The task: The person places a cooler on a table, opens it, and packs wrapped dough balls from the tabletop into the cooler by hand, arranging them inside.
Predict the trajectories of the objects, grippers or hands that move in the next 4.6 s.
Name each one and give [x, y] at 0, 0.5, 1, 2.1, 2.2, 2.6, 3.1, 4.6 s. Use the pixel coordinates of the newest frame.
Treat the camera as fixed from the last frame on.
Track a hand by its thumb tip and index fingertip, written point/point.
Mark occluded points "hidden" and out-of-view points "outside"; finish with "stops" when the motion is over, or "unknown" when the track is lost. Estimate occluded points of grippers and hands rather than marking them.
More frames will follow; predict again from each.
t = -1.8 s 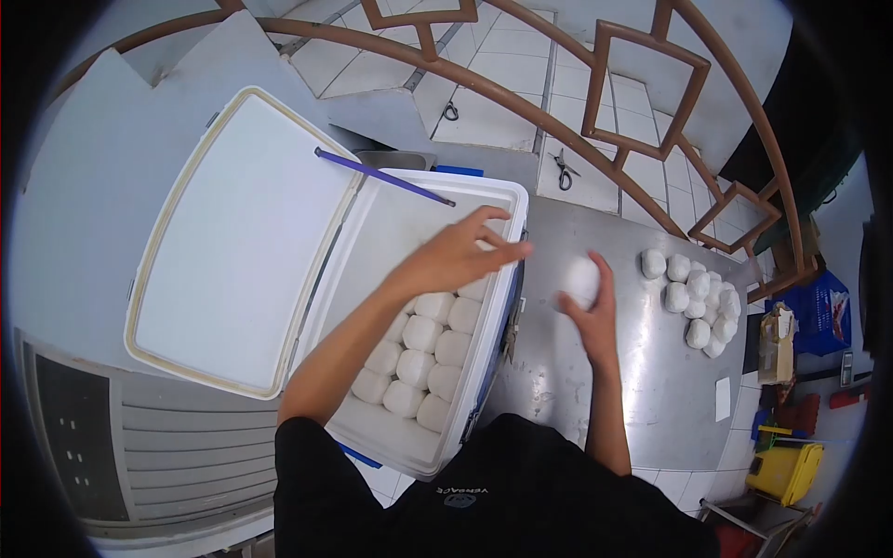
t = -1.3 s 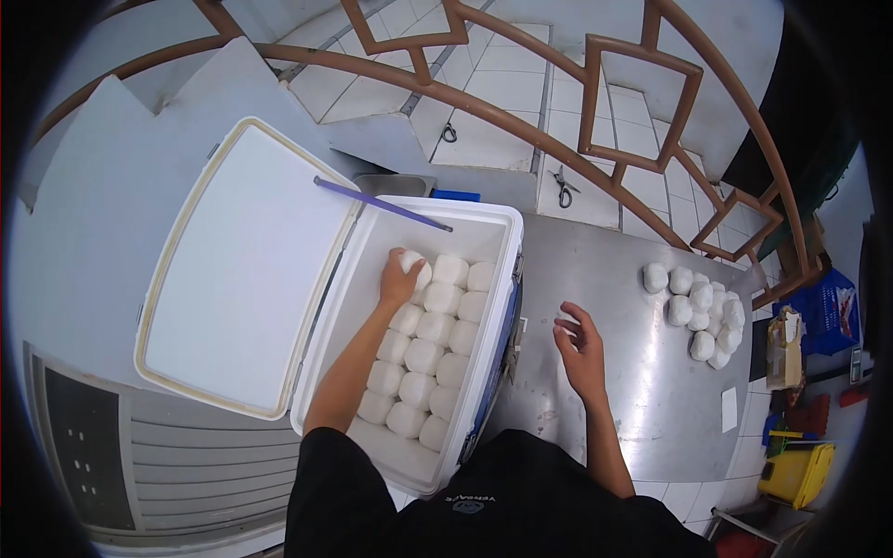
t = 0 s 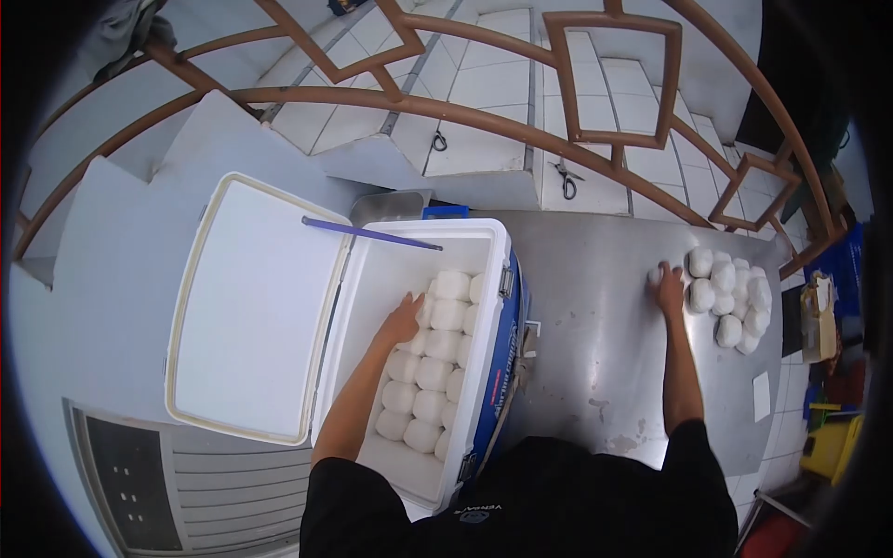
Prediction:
wrapped white dough ball: [657, 278] [507, 294] [415, 279] [425, 281] stops
wrapped white dough ball: [700, 296] [700, 296] [700, 296] [700, 296] [708, 288] [700, 293] [681, 312] [469, 279]
wrapped white dough ball: [723, 303] [723, 303] [723, 303] [723, 303] [723, 303] [723, 303] [723, 303] [713, 280]
left hand: [409, 321]/[419, 296] [460, 288]/[455, 262] [425, 274]/[403, 268] [437, 296]/[427, 277] [434, 302]/[431, 285] [442, 366]/[429, 330] [439, 424]/[443, 401] [476, 292]/[465, 265]
right hand: [652, 284]/[662, 264] [506, 319]/[520, 268] [529, 345]/[532, 320] [679, 293]/[694, 279] [694, 291]/[711, 273] [691, 305]/[705, 282] [669, 317]/[688, 295] [705, 287]/[721, 266]

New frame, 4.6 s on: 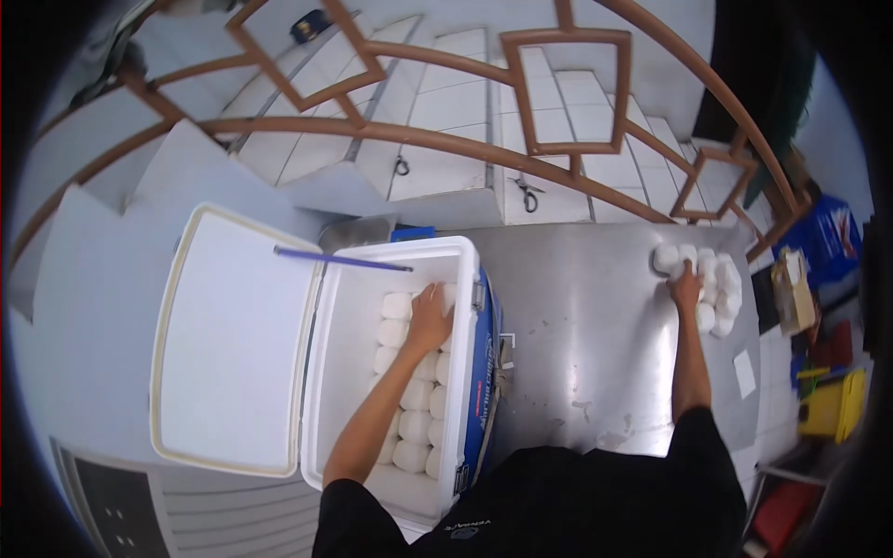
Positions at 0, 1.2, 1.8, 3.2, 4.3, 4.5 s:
wrapped white dough ball: [679, 272] [444, 339] hidden [442, 336] stops
wrapped white dough ball: [705, 317] [669, 348] [487, 339] [443, 374] stops
wrapped white dough ball: hidden [687, 292] [687, 292] [634, 269] [430, 409] [437, 410]
wrapped white dough ball: [666, 258] [666, 258] [666, 258] hidden [654, 261] [638, 296]
left hand: [449, 309]/[436, 284] [445, 330]/[443, 342] [485, 353]/[473, 317] [446, 361]/[422, 341] [441, 427]/[436, 414] [441, 426]/[438, 430]
right hand: [672, 279]/[686, 257] [662, 346]/[680, 330] [500, 374]/[516, 306] [650, 269]/[634, 254] [644, 265]/[655, 247] [629, 298]/[643, 279]

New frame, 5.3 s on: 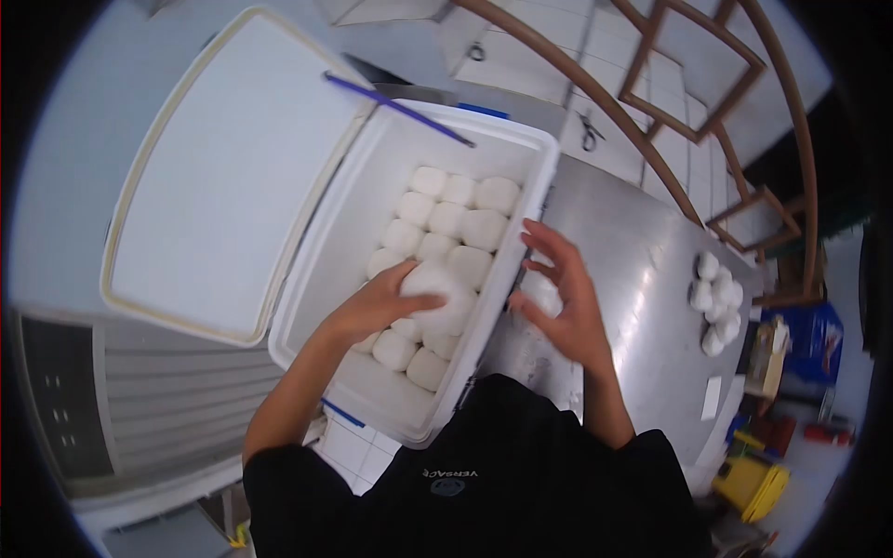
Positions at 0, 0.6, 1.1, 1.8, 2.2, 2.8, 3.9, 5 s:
wrapped white dough ball: [433, 290] [431, 325] [430, 344] [426, 327] stops
wrapped white dough ball: [727, 328] [732, 319] [678, 293] [408, 380] [406, 328] hidden [411, 360] [411, 360]
wrapped white dough ball: [713, 342] [713, 342] [713, 342] [713, 342] [706, 318] [642, 316] [460, 179] [452, 180]
wrapped white dough ball: [706, 265] [706, 265] [706, 265] [706, 265] [706, 265] [706, 265] [693, 229] [440, 211]
wrapped white dough ball: [700, 294] [700, 294] [700, 294] [700, 294] [700, 294] [700, 294] [700, 294] [660, 301]
left hand: [444, 304]/[432, 276] [436, 339]/[438, 321] [437, 339]/[425, 316] [405, 378]/[417, 361] [415, 382]/[424, 338] [507, 246]/[493, 238] [463, 157]/[452, 142] [440, 200]/[421, 203]
right hand: [517, 301]/[538, 234] [721, 317]/[741, 318] [684, 288]/[687, 279] [469, 358]/[447, 336] [699, 313]/[717, 307] [640, 308]/[654, 296] [686, 226]/[708, 216] [655, 296]/[673, 289]

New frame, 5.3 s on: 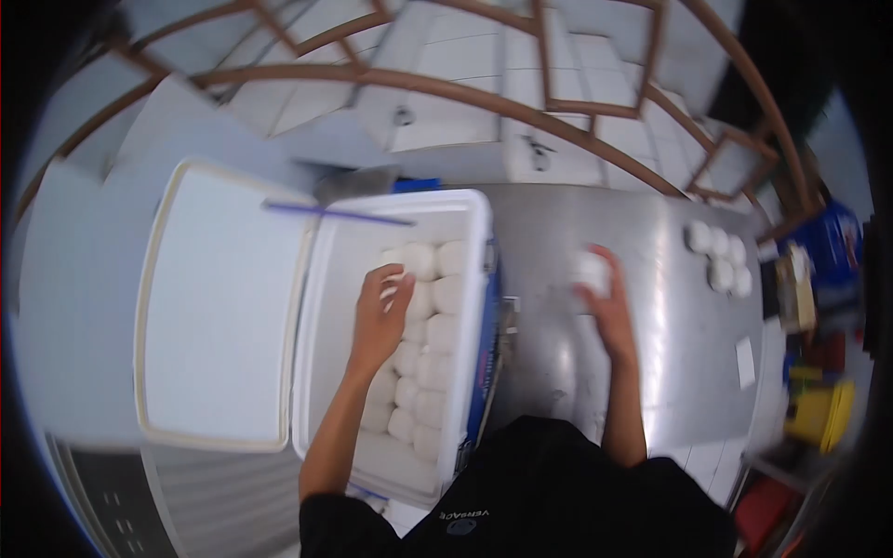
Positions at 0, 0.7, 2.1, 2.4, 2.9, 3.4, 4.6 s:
wrapped white dough ball: [590, 273] [399, 331] [407, 324] stops
wrapped white dough ball: [698, 237] [691, 235] [402, 360] stops
wrapped white dough ball: [721, 275] [721, 275] [695, 289] [582, 288] [366, 387] [391, 390] [394, 387]
wrapped white dough ball: [741, 280] [741, 280] [741, 280] [741, 280] [741, 280] [707, 295] [392, 416]
left hand: [416, 286]/[399, 265] [395, 321]/[393, 317] [399, 349]/[393, 351] [403, 353]/[382, 328] [363, 378]/[361, 363] [391, 380]/[383, 369] [398, 437]/[374, 408]
right hand: [578, 293]/[590, 256] [686, 238]/[696, 221] [689, 288]/[707, 273] [568, 307]/[586, 267] [683, 250]/[699, 235] [699, 291]/[714, 282] [685, 235]/[702, 220]

